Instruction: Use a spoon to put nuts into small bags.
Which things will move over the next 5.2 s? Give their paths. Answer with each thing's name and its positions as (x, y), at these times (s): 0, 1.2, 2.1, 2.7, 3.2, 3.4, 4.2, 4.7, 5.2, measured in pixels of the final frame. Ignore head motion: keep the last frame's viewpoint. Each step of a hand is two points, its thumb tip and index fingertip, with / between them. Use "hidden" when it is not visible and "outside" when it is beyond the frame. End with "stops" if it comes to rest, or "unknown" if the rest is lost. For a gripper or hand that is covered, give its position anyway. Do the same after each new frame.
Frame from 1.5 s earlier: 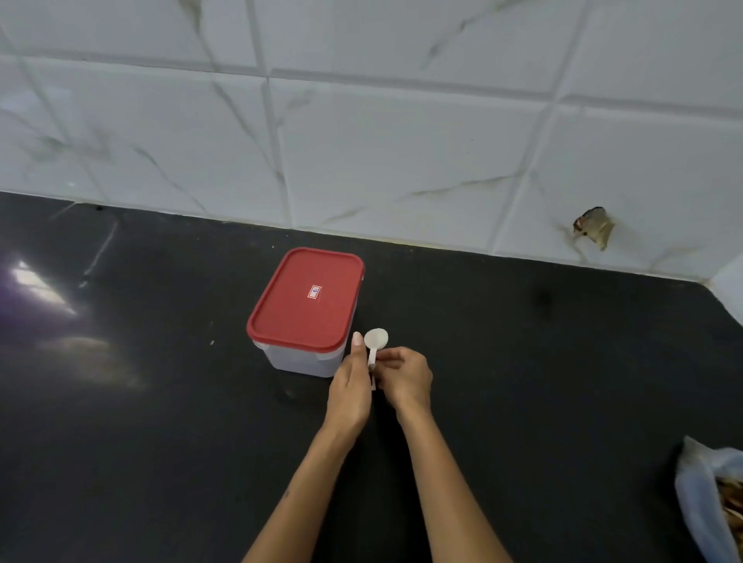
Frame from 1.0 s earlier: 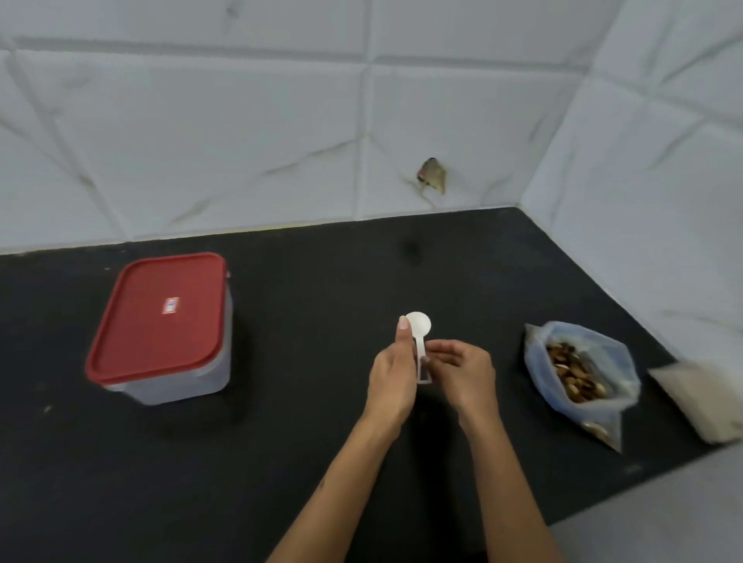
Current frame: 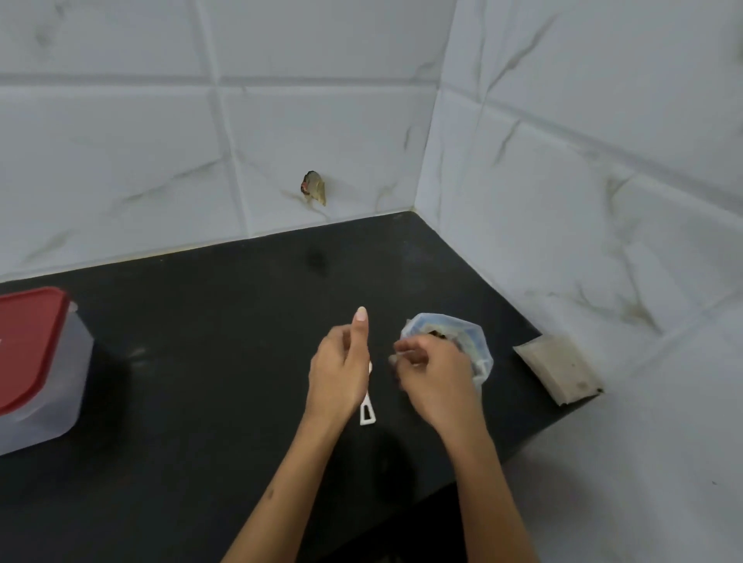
white plastic measuring spoon: (367, 402) (367, 402) (367, 402) (367, 402) (367, 402) (357, 372) (467, 349) (450, 359) (443, 361)
small clear zip bag: hidden (574, 356) (290, 326) (317, 340) (305, 347) (304, 347) (385, 355) (400, 366) (403, 365)
left hand: (363, 307)/(363, 358) (566, 322)/(568, 337) (331, 336)/(296, 289) (335, 348)/(324, 314) (343, 349)/(309, 325) (349, 351)/(308, 320) (417, 366)/(390, 338) (426, 376)/(404, 353) (431, 377)/(408, 352)
right hand: (396, 352)/(392, 341) (601, 364)/(597, 354) (310, 290)/(317, 295) (304, 352)/(295, 325) (342, 337)/(339, 333) (351, 388)/(365, 372) (473, 350)/(474, 335) (458, 346)/(457, 350) (451, 361)/(448, 357)

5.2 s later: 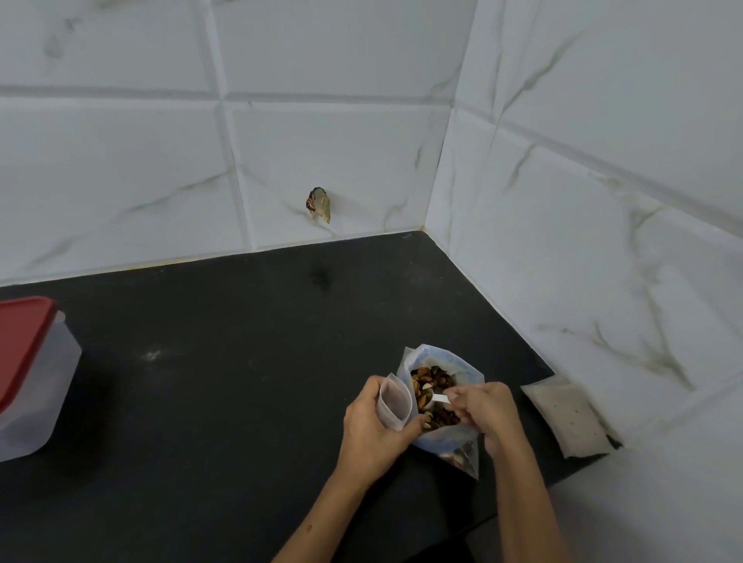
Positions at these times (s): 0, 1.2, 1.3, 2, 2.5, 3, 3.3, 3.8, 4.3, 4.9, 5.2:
white plastic measuring spoon: (441, 398) (454, 359) (448, 358) (439, 342) (431, 352) (443, 339) (454, 331) (451, 382) (440, 392) (466, 384) (472, 386)
small clear zip bag: (395, 403) (420, 366) (419, 363) (409, 355) (408, 351) (411, 351) (405, 350) (378, 377) (388, 389) (390, 387) (399, 380)
left hand: (425, 419)/(401, 388) (444, 375)/(419, 352) (445, 374)/(417, 348) (440, 362)/(413, 340) (439, 358)/(411, 338) (441, 359)/(416, 337) (433, 360)/(410, 343) (405, 385)/(386, 373) (426, 396)/(401, 383) (415, 398)/(399, 383) (421, 391)/(402, 371)
right hand: (449, 399)/(446, 395) (473, 359)/(463, 347) (462, 358)/(449, 348) (460, 350)/(444, 334) (444, 352)/(430, 340) (463, 341)/(449, 326) (471, 335)/(461, 320) (452, 382)/(455, 367) (448, 389)/(443, 383) (482, 387)/(481, 382) (487, 391)/(486, 383)

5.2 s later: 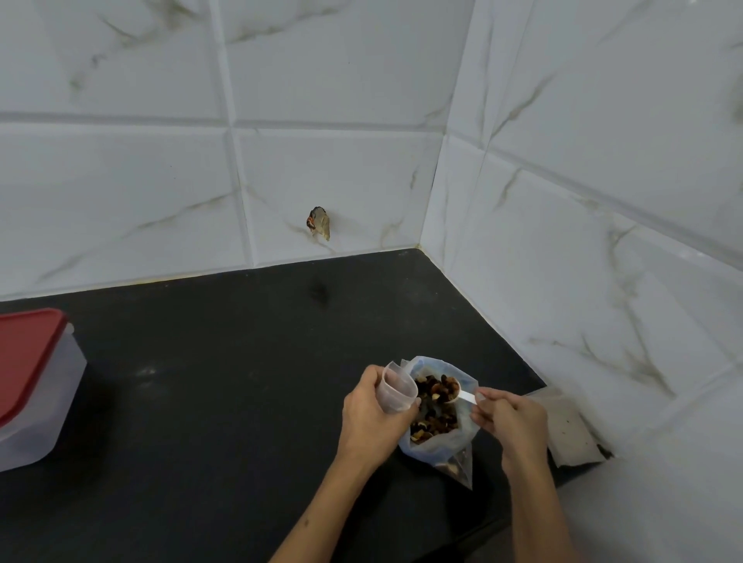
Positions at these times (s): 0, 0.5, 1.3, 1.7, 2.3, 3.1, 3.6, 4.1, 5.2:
white plastic measuring spoon: (466, 396) (478, 366) (438, 366) (439, 365) (437, 362) (465, 347) (443, 392) (440, 405) (429, 398)
small clear zip bag: (396, 389) (412, 384) (414, 369) (415, 366) (419, 365) (395, 363) (382, 394) (391, 399) (381, 401)
left hand: (417, 399)/(399, 380) (428, 390)/(413, 378) (440, 372)/(419, 358) (444, 372)/(423, 350) (447, 372)/(428, 356) (426, 366)/(405, 354) (407, 402)/(393, 389) (417, 421)/(406, 395) (407, 425)/(401, 397)
right hand: (480, 401)/(479, 393) (496, 374)/(492, 365) (451, 376)/(441, 363) (456, 376)/(446, 363) (452, 366)/(444, 354) (482, 351)/(475, 333) (445, 390)/(446, 374) (452, 401)/(443, 391) (439, 400)/(424, 392)

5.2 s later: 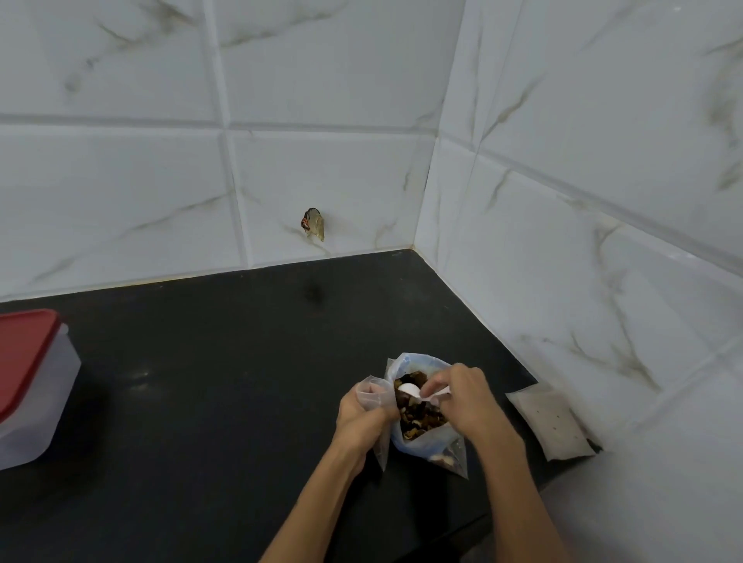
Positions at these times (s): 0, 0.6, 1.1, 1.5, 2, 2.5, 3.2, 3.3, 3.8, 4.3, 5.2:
white plastic measuring spoon: (423, 395) (431, 402) (434, 406) (429, 403) (427, 414) (442, 407) (422, 372) (420, 373) (444, 345) (433, 405) (441, 415)
small clear zip bag: (375, 398) (376, 399) (377, 401) (375, 403) (376, 402) (379, 389) (400, 375) (398, 376) (393, 368) (325, 387) (215, 372)
left hand: (400, 421)/(395, 394) (401, 421)/(395, 399) (398, 423)/(392, 397) (400, 423)/(388, 400) (399, 409)/(380, 393) (405, 394)/(382, 385) (426, 387)/(402, 368) (426, 386)/(401, 367) (417, 385)/(393, 360) (308, 337)/(338, 359) (184, 333)/(221, 351)
right hand: (432, 396)/(418, 389) (436, 382)/(438, 381) (437, 402)/(446, 395) (440, 407)/(434, 403) (441, 413)/(432, 408) (461, 416)/(448, 409) (440, 378)/(422, 362) (445, 376)/(424, 362) (458, 352)/(452, 335) (421, 405)/(426, 396) (230, 357)/(210, 353)

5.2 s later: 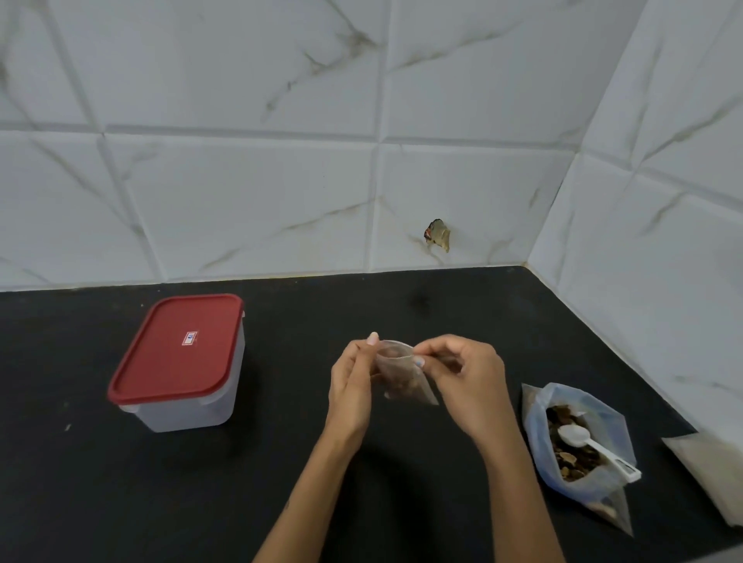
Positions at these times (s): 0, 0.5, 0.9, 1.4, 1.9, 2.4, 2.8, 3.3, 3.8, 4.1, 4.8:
small clear zip bag: (403, 373) (443, 379) (470, 380) (486, 388) (480, 386) (468, 385) (458, 381) (439, 378) (409, 375) (362, 370) (329, 349)
left hand: (375, 332)/(397, 352) (421, 356)/(427, 348) (452, 354)/(458, 351) (480, 357)/(477, 354) (476, 354)/(477, 358) (464, 356)/(456, 345) (464, 342)/(461, 350) (434, 342)/(440, 349) (397, 344)/(401, 349) (342, 340)/(355, 345) (310, 342)/(303, 330)
right hand: (418, 360)/(409, 355) (465, 347)/(465, 331) (485, 341)/(476, 319) (483, 359)/(477, 355) (480, 358)/(482, 359) (476, 356)/(478, 359) (469, 353)/(468, 355) (464, 354)/(463, 357) (439, 352)/(436, 354) (390, 340)/(378, 345) (344, 323)/(340, 324)

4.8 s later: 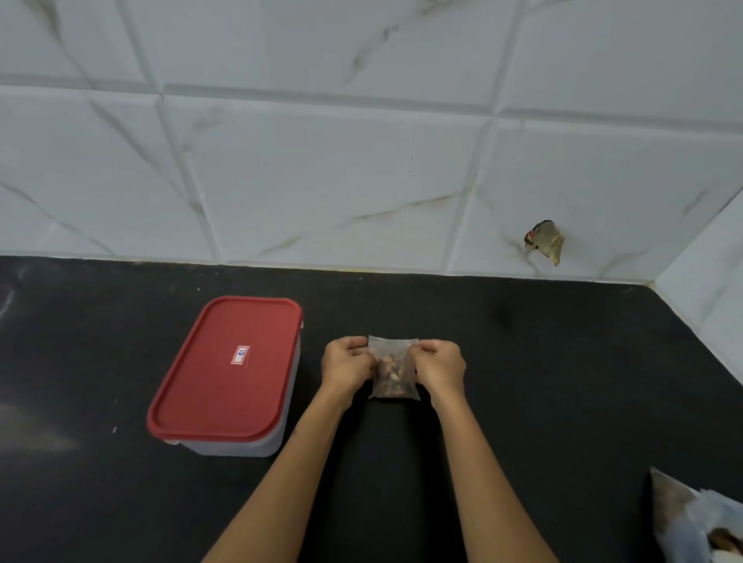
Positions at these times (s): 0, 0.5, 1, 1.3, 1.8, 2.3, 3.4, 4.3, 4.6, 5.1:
white plastic measuring spoon: (729, 557) (729, 557) (729, 557) (729, 557) (729, 557) (729, 557) (729, 557) (729, 557) (729, 557) outside
small clear zip bag: hidden hidden hidden hidden outside outside (690, 560) outside outside outside
left hand: (374, 362)/(366, 343) (380, 335)/(364, 318) (650, 405)/(626, 385) outside outside outside outside/(675, 475) outside/(693, 516) outside/(724, 541) outside
right hand: (416, 345)/(411, 344) (423, 331)/(437, 325) outside/(733, 420) outside outside outside outside outside outside outside

